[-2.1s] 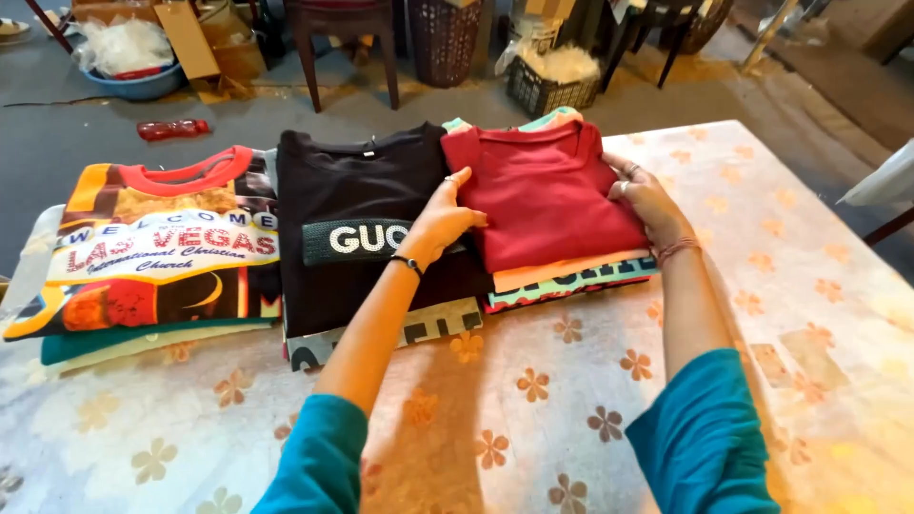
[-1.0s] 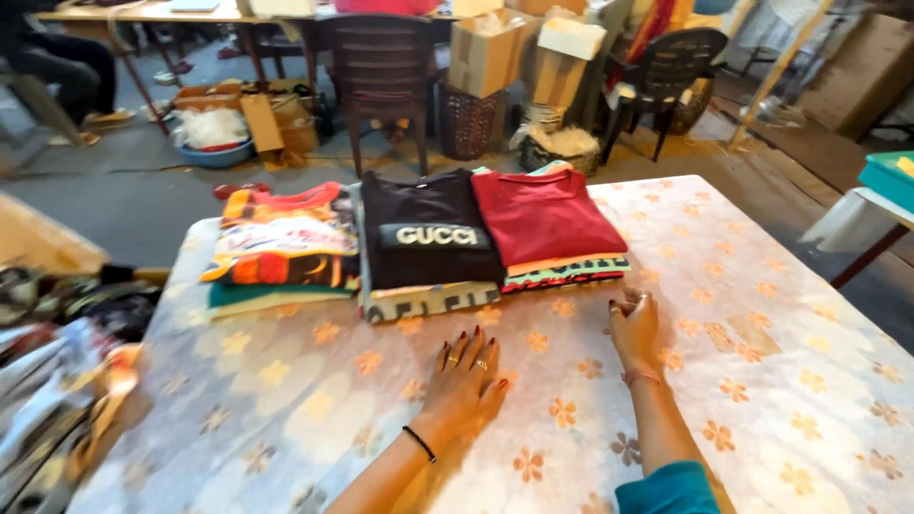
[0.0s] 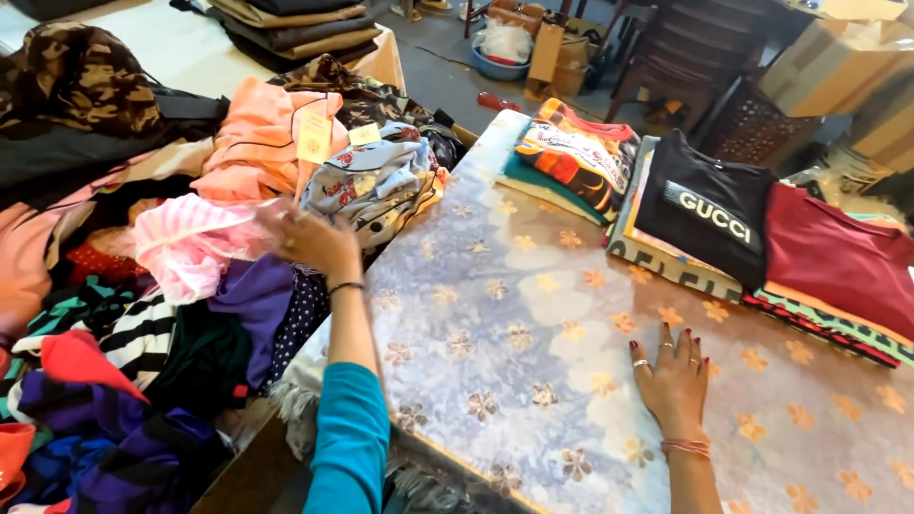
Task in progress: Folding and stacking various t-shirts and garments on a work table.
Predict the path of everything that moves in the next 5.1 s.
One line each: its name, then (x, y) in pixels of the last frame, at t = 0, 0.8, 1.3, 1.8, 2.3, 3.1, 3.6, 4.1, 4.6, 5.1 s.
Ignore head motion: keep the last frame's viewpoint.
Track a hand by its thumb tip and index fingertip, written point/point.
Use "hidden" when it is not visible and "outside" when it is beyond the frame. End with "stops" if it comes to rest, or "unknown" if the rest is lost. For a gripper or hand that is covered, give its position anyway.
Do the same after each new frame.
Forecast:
black and white striped t-shirt: (139, 340) (139, 340) (129, 321) (613, 312) (646, 330) (616, 320) (641, 335) (591, 350) (596, 349) (654, 326)
left hand: (345, 214)/(294, 190) (216, 311)/(163, 316) (168, 306)/(163, 327) (618, 357)/(601, 347) (577, 310)/(587, 300) (560, 279)/(554, 261) (514, 253)/(524, 247) (503, 256)/(508, 252) (503, 260)/(497, 271) (511, 231)/(537, 226)
right hand: (634, 349)/(669, 323) (630, 355)/(659, 328) (631, 352)/(659, 327) (679, 342)/(676, 333) (765, 379)/(755, 370) (607, 368)/(633, 346) (824, 412)/(822, 402) (768, 380)/(759, 395) (794, 388)/(774, 379) outside/(899, 479)

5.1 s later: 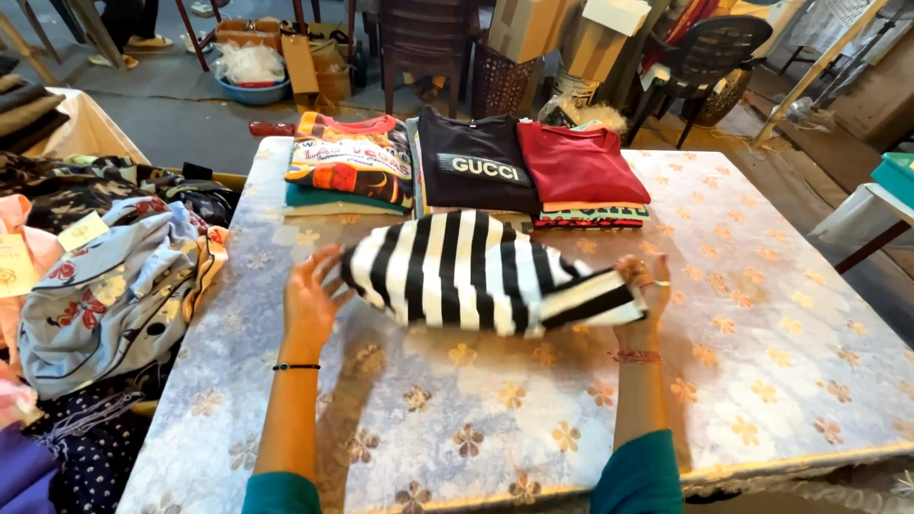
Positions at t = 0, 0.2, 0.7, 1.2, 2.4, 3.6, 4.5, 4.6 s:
black and white striped t-shirt: (471, 274) (462, 292) (469, 292) (453, 299) (450, 298) (448, 284) (477, 286) (478, 286)
left hand: (307, 258)/(332, 241) (330, 273)/(337, 277) (383, 308)/(378, 309) (346, 292)/(339, 288) (322, 273)/(316, 263) (323, 261)/(324, 262) (381, 293)/(356, 254) (367, 288)/(358, 253)
right hand: (694, 281)/(663, 288) (609, 266)/(588, 270) (558, 287)/(559, 286) (508, 289)/(525, 273) (574, 282)/(576, 266) (586, 261)/(578, 263) (598, 271)/(595, 256) (609, 266)/(601, 254)

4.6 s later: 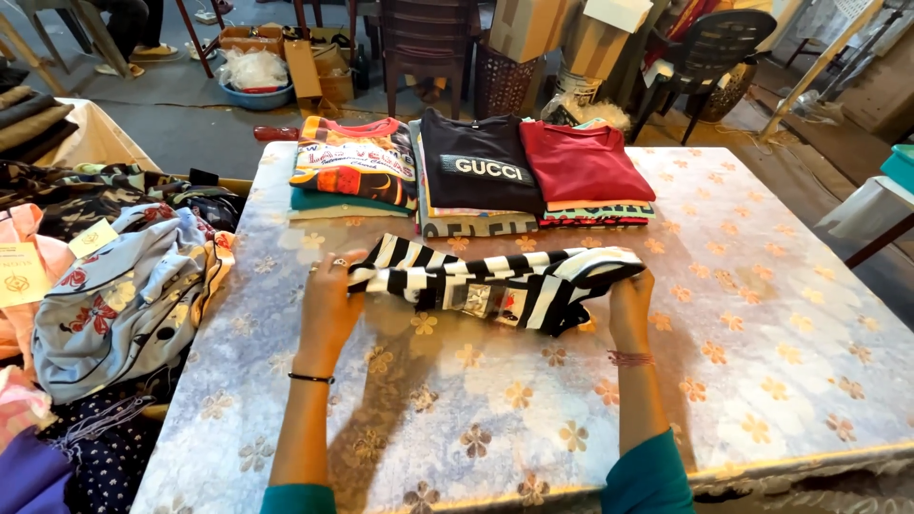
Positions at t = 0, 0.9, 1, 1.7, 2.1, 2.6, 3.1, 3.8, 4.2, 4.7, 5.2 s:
black and white striped t-shirt: (483, 286) (451, 340) (456, 337) (464, 283) (477, 280) (456, 335) (458, 354) (457, 301) (451, 309) (438, 307) (438, 298)
left hand: (372, 289)/(363, 254) (354, 275)/(355, 285) (359, 275)/(367, 278) (347, 295)/(344, 301) (397, 293)/(390, 290) (352, 345)/(332, 337) (370, 285)/(341, 278) (369, 210)/(362, 209) (348, 216)/(336, 209) (335, 225)/(329, 232) (351, 281)/(329, 271)
right hand: (613, 264)/(606, 251) (587, 275)/(576, 280) (586, 269)/(576, 272) (585, 310)/(577, 301) (602, 281)/(586, 279) (615, 308)/(598, 315) (553, 276)/(563, 272) (561, 209)/(568, 203) (553, 222)/(554, 209) (549, 231)/(548, 226) (543, 253)/(542, 244)

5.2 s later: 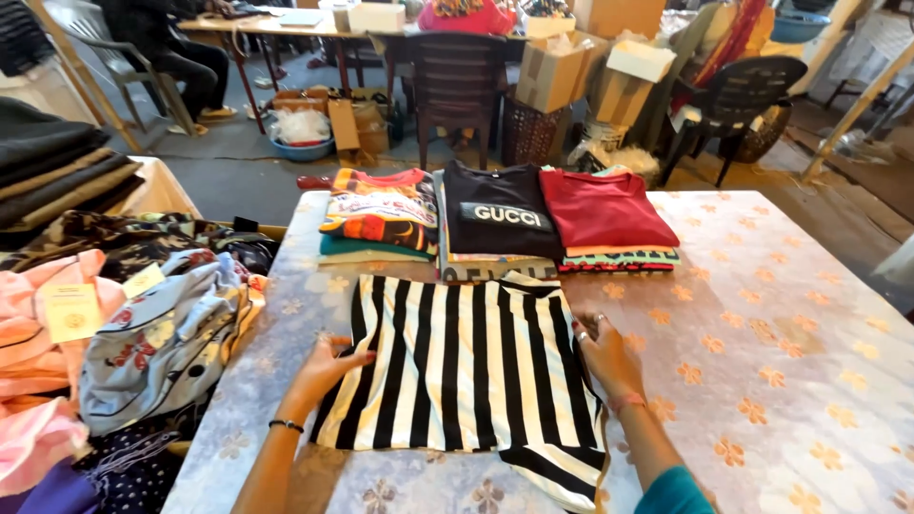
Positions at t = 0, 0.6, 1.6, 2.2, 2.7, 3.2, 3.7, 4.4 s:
black and white striped t-shirt: (460, 371) (452, 401) (434, 425) (437, 440) (443, 446) (441, 423) (434, 418) (429, 446)
left hand: (367, 349)/(346, 336) (335, 403)/(322, 413) (279, 506)/(261, 493) outside outside (292, 461)/(294, 458) (300, 479)/(298, 452) (527, 503)/(532, 472)
right hand: (578, 324)/(576, 313) (561, 375)/(564, 356) outside outside outside (612, 461)/(601, 461) (593, 485)/(592, 453) outside

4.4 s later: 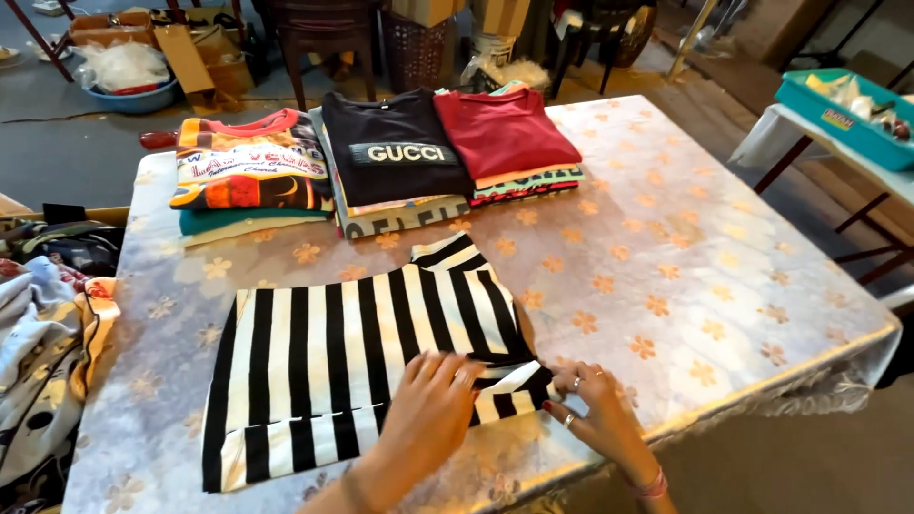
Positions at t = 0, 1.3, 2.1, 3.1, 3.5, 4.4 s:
black and white striped t-shirt: (368, 368) (376, 361) (376, 355) (386, 358) (380, 375) (393, 378)
left hand: (470, 394)/(471, 366) (464, 340)/(459, 330) (340, 294)/(317, 269) (265, 297)/(259, 287) (248, 326)/(249, 317) (261, 330)/(243, 321)
right hand: (546, 409)/(558, 393) (553, 383)/(566, 375) (453, 343)/(455, 297) (469, 239)/(464, 229) (485, 295)/(481, 286) (505, 280)/(509, 270)

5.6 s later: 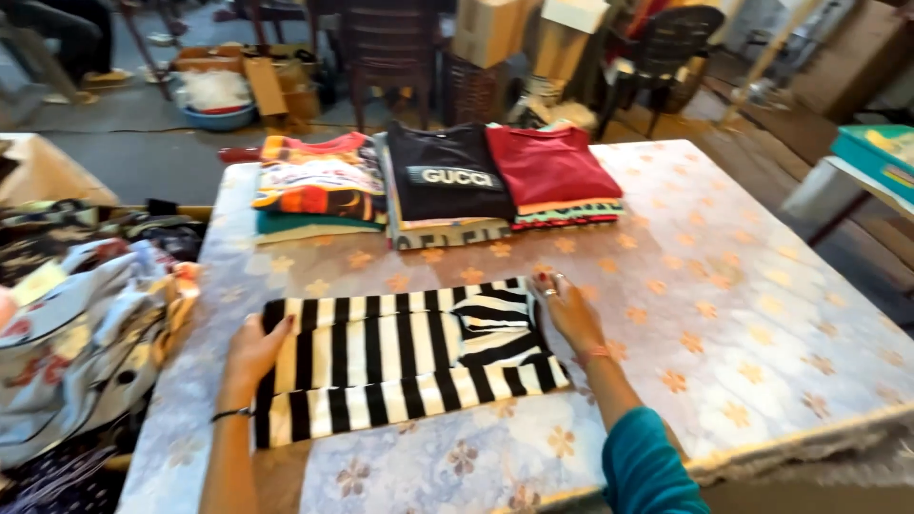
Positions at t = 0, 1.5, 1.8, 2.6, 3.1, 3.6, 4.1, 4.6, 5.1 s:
black and white striped t-shirt: (406, 358) (418, 353) (420, 355) (485, 343) stops
left hand: (297, 321)/(276, 332) (299, 331)/(269, 343) (305, 320)/(284, 321) (488, 285)/(478, 290) (547, 384)/(535, 369) (432, 285)/(428, 282) (419, 291)/(412, 290) (427, 282)/(423, 291) (455, 312)/(440, 291)
right hand: (547, 278)/(544, 281) (487, 341)/(485, 300) (493, 323)/(502, 278) (523, 283)/(506, 289) (521, 290)/(513, 284) (520, 283)/(515, 273) (525, 297)/(526, 281) (534, 356)/(533, 299) (527, 341)/(531, 302)

